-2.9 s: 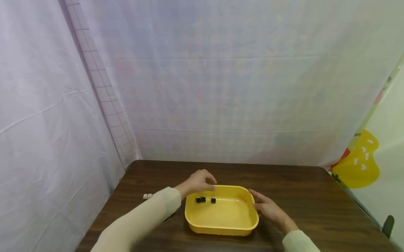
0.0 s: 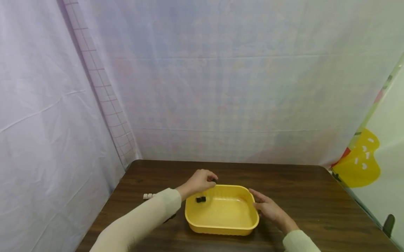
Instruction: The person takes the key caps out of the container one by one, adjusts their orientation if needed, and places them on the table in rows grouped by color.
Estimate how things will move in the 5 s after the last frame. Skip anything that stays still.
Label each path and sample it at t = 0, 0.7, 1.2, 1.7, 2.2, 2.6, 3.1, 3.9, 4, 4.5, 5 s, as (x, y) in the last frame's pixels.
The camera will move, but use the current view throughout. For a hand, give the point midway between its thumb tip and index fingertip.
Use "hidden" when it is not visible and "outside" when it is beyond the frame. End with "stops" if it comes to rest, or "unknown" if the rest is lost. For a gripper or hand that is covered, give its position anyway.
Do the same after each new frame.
black key cap: (215, 182) (211, 180) (194, 178) (168, 185) (152, 200) (151, 207) (152, 209) hidden hidden hidden hidden
left hand: (223, 180) (218, 178) (201, 177) (176, 184) (160, 200) (158, 206) (158, 207) (204, 180) (208, 182) (212, 191) (212, 198)

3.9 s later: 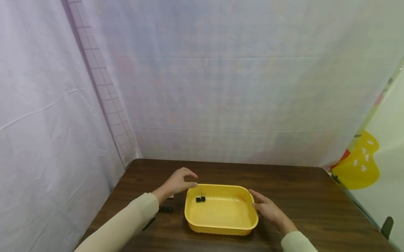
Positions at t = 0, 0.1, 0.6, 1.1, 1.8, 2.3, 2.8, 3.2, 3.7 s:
black key cap: (203, 199) (203, 199) (203, 199) (203, 199) (207, 193) (205, 183) (198, 177) (188, 175) (168, 177)
left hand: (203, 180) (207, 182) (211, 191) (211, 198) (215, 192) (214, 181) (207, 176) (197, 175) (177, 176)

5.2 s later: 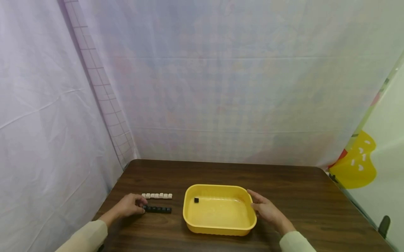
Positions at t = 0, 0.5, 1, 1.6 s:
left hand: (153, 206) (163, 190) (193, 181) (206, 195)

